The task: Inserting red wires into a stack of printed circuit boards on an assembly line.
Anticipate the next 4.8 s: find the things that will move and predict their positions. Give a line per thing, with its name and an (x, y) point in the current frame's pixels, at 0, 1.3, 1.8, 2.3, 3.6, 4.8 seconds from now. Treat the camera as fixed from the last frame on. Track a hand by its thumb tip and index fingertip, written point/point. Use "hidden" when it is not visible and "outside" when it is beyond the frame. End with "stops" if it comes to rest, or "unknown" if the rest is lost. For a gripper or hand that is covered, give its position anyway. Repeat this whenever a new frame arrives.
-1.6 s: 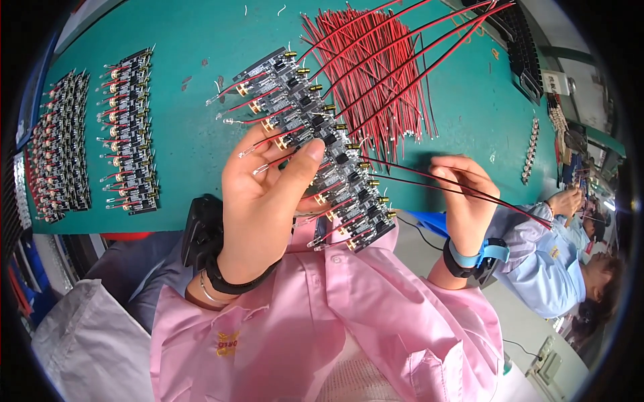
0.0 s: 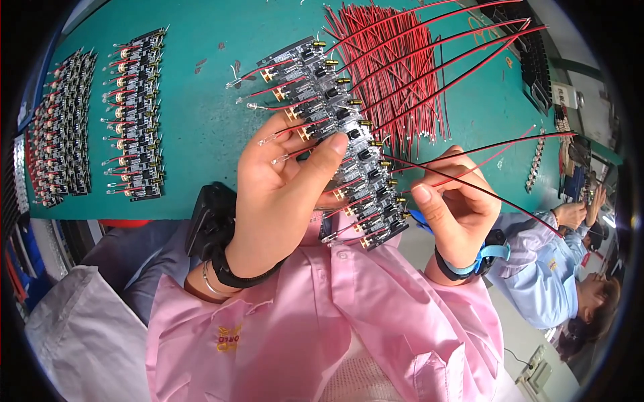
black circuit board panel: (337, 141) (330, 139) (327, 141) (328, 138) (328, 138) (321, 133)
red wire: (478, 166) (478, 224) (482, 232) (471, 250) hidden (463, 127)
left hand: (341, 139)/(336, 115) (336, 137)/(328, 113) (333, 139)/(326, 114) (334, 137)/(327, 112) (330, 130)/(322, 110) (326, 143)/(311, 105)
right hand: (409, 192)/(419, 182) (405, 190)/(413, 181) (403, 194)/(409, 183) (404, 191)/(413, 182) (465, 130)/(472, 125) (415, 158)/(417, 135)

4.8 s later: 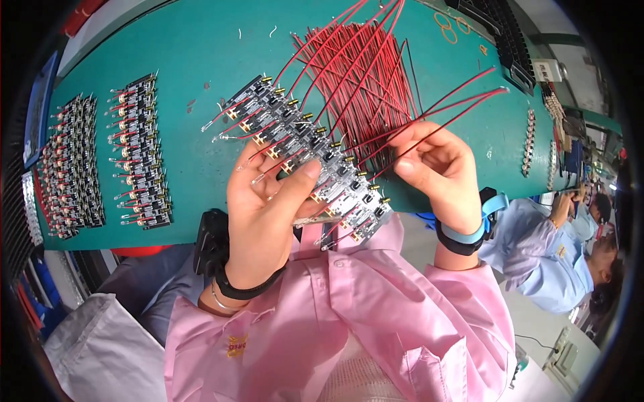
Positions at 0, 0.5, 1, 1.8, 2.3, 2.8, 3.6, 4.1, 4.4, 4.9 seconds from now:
black circuit board panel: (307, 156) (301, 156) (290, 154) (296, 156) (296, 154) (296, 154) stops
red wire: (439, 129) (430, 119) (417, 109) (421, 115) (424, 116) (426, 116) (431, 123) (430, 125) (430, 124) (436, 127)
red wire: (414, 78) (421, 81) (436, 100) (484, 137) (459, 152) (450, 153) (457, 163) (459, 175) (455, 166) (454, 164)
left hand: (312, 164)/(296, 131) (308, 172)/(285, 129) (293, 171)/(271, 132) (298, 173)/(274, 132) (302, 173)/(278, 137) (302, 174)/(278, 136) (307, 174)/(282, 138) stops
right hand: (396, 166)/(397, 144) (436, 112)/(440, 108) (461, 141)/(453, 128) (452, 148)/(449, 146) (402, 187)/(402, 183) (392, 184)/(402, 184) (391, 186)/(399, 178) (387, 188)/(397, 181) (388, 185)/(397, 177) (390, 189)/(397, 180)

